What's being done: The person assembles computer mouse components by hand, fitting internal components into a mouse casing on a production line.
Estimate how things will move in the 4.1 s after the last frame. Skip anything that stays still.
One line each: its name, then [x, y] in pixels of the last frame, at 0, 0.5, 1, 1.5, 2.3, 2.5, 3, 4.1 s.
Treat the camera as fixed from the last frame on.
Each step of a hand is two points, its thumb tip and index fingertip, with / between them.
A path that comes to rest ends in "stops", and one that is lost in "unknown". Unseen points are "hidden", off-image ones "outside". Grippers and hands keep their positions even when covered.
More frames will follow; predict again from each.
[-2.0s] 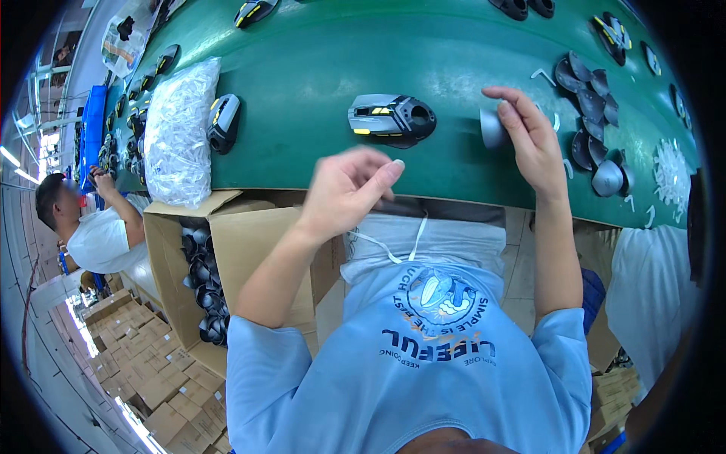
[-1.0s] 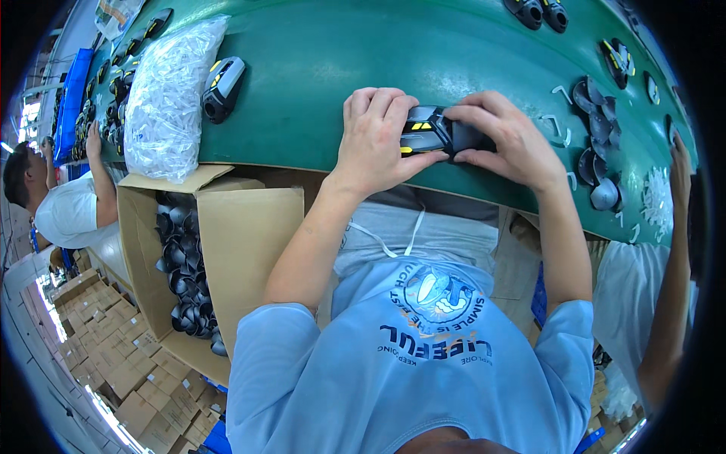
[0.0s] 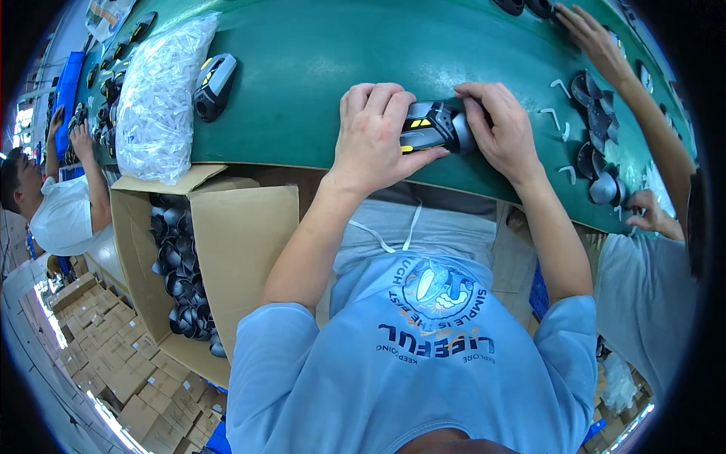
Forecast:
grey and black mouse body with yellow buttons: [417, 125] [418, 124] [418, 127] [418, 135] [467, 161] [459, 158] [448, 143] [425, 111]
grey curved mouse cover: [466, 127] [468, 126] [456, 123] [454, 131] [494, 143] [490, 146] [494, 139] [465, 118]
left hand: [439, 149]/[413, 102] [437, 147]/[413, 100] [436, 150]/[416, 100] [435, 159]/[422, 105] [477, 191]/[481, 143] [460, 179]/[471, 149] [478, 170]/[457, 121] [450, 140]/[411, 104]
right hand: [467, 99]/[459, 87] [467, 151]/[457, 103] [457, 152]/[452, 103] [461, 151]/[453, 107] [517, 100]/[485, 122] [516, 87]/[481, 118] [547, 95]/[486, 93] [448, 153]/[467, 111]

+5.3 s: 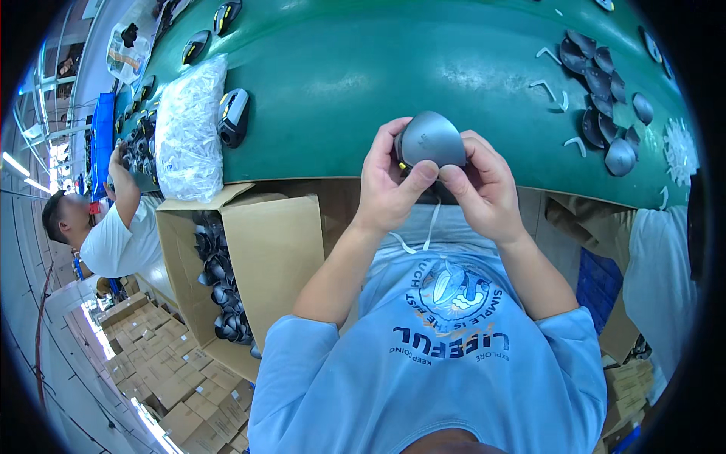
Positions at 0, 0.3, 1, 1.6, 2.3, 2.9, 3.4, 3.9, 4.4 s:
grey and black mouse body with yellow buttons: [422, 153] [422, 157] [421, 164] [423, 149] outside stops
grey curved mouse cover: [432, 141] [430, 147] [429, 151] [435, 119] hidden hidden hidden hidden hidden
grey and black mouse body with yellow buttons: hidden hidden hidden hidden outside [397, 99] [407, 99] [410, 128] [422, 133]
grey curved mouse cover: hidden hidden hidden hidden hidden [561, 52] [500, 91] [449, 120] [447, 122]
left hand: [433, 166]/[414, 121] [432, 175]/[416, 123] [441, 175]/[412, 128] [413, 141]/[409, 119] outside [390, 126]/[371, 84] [421, 123]/[387, 124] [428, 152]/[399, 107] [439, 154]/[415, 102]
right hand: [441, 169]/[438, 155] [438, 179]/[437, 165] [441, 172]/[435, 166] [459, 120]/[438, 117] [504, 161]/[501, 146] [573, 70]/[568, 56] [528, 99]/[516, 96] [471, 116]/[475, 127] [458, 142]/[441, 101]

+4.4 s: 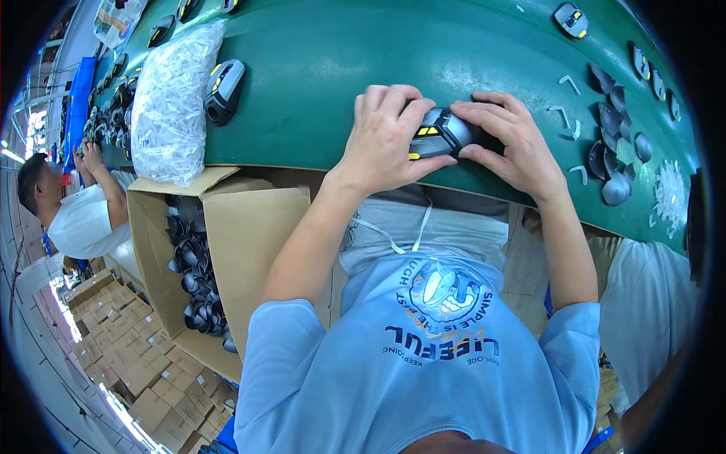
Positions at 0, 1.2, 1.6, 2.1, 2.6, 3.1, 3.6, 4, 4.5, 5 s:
grey and black mouse body with yellow buttons: [429, 134] [450, 151] [458, 132] [457, 159] [436, 135] [442, 151] [442, 136] [440, 119] [431, 140] [380, 33]
grey curved mouse cover: [459, 128] [486, 143] [500, 138] [489, 148] [468, 116] [478, 144] [479, 143] [477, 133] [466, 120] hidden
left hand: [444, 158]/[429, 102] [473, 167]/[455, 140] [471, 154]/[460, 115] [468, 179]/[456, 157] [449, 138]/[444, 121] [469, 160]/[454, 137] [464, 170]/[433, 120] [459, 162]/[425, 112] [455, 122]/[447, 124] outside
right hand: [467, 150]/[457, 107] [531, 89]/[477, 116] [538, 92]/[490, 107] [504, 106]/[476, 131] [513, 121]/[486, 104] [489, 165]/[475, 154] [456, 186]/[476, 138] [452, 173]/[482, 132] [482, 137]/[473, 132] [503, 132]/[495, 116]

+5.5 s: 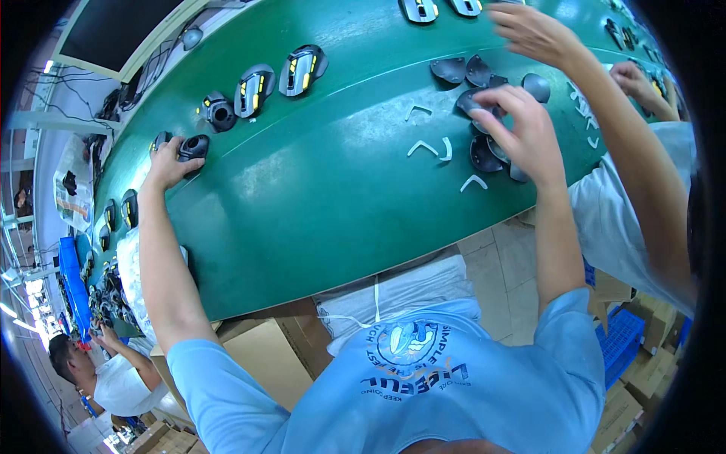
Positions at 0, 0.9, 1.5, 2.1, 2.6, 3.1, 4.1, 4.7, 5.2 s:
grey and black mouse body with yellow buttons: [181, 149] [302, 267] [300, 268] [326, 281] [348, 289] [319, 265] [319, 241] [325, 254] [314, 189]
grey curved mouse cover: [473, 103] [338, 218] [341, 230] [372, 239] [374, 249] [356, 231] [347, 221] [322, 228] [314, 166]
left hand: [198, 164]/[181, 136] [345, 247]/[316, 217] [351, 253]/[316, 220] [358, 264]/[334, 245] [376, 280]/[347, 274] [337, 246]/[308, 227] [354, 239]/[290, 227] [285, 243]/[329, 232] [333, 202]/[291, 184]
right hand: [478, 115]/[479, 101] [351, 230]/[343, 207] [355, 249]/[327, 220] [373, 184]/[367, 218] [395, 192]/[369, 232] [353, 210]/[348, 220] [341, 261]/[348, 212] [337, 249]/[329, 226] [338, 176]/[325, 160]

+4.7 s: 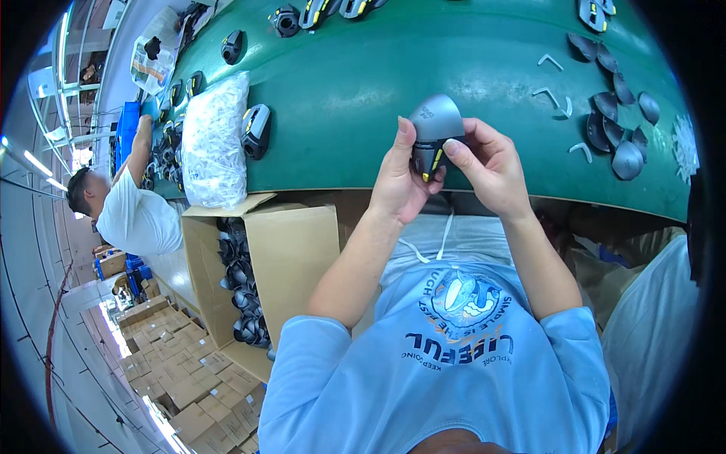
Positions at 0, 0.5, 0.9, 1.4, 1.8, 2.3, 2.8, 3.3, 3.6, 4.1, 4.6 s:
grey and black mouse body with yellow buttons: [431, 144] [428, 67] [296, 12] stops
grey curved mouse cover: [437, 118] [445, 62] hidden hidden hidden hidden hidden hidden hidden hidden hidden
grey and black mouse body with yellow buttons: [361, 5] [361, 5] [361, 5] outside [361, 23] [435, 149] [435, 147] stops
grey curved mouse cover: hidden hidden hidden hidden [614, 109] [465, 139] [475, 128] [450, 141] [451, 127] [460, 131] [462, 133]
left hand: [394, 117]/[436, 131] [456, 100]/[416, 71] outside outside [382, 24]/[344, 16] [453, 172]/[436, 115] [451, 167]/[434, 114] [445, 156]/[436, 111] [444, 153]/[433, 110] [448, 157]/[430, 109] [449, 160]/[434, 113]
right hand: [448, 140]/[444, 119] [467, 79]/[455, 64] [509, 108]/[494, 86] [621, 130]/[623, 116] [605, 109]/[614, 102] [477, 113]/[469, 109] [491, 118]/[481, 112] [444, 139]/[438, 127] [455, 147]/[452, 116] [467, 157]/[451, 112] [465, 160]/[450, 113]

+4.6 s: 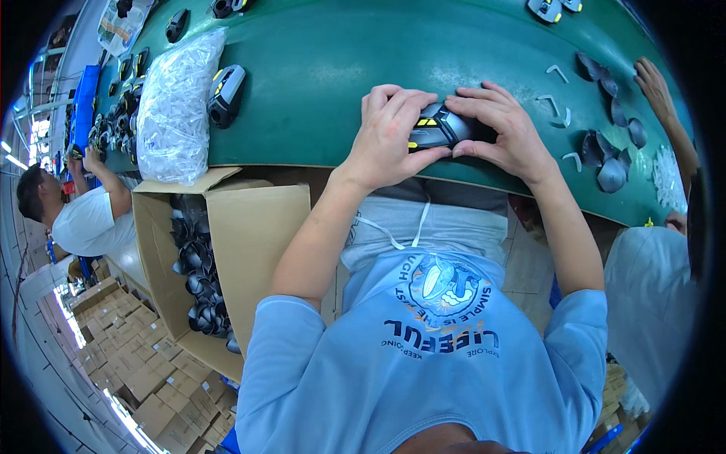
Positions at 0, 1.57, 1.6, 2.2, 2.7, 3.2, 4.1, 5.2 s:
grey and black mouse body with yellow buttons: [427, 128] [441, 127] [442, 128] [435, 127] [426, 133] [425, 128] [422, 112] outside
grey curved mouse cover: [458, 125] [467, 110] [466, 114] [465, 127] [458, 130] [462, 126] [462, 117] hidden
left hand: [440, 150]/[434, 99] [440, 130]/[439, 100] [445, 138]/[437, 99] [457, 154]/[417, 111] [454, 152]/[408, 120] [453, 151]/[414, 116] [450, 145]/[411, 108] outside
right hand: [458, 152]/[450, 103] [482, 137]/[468, 126] [480, 140]/[469, 129] [448, 163]/[463, 112] [445, 162]/[460, 121] [448, 157]/[463, 118] [448, 148]/[462, 111] [612, 166]/[614, 152]

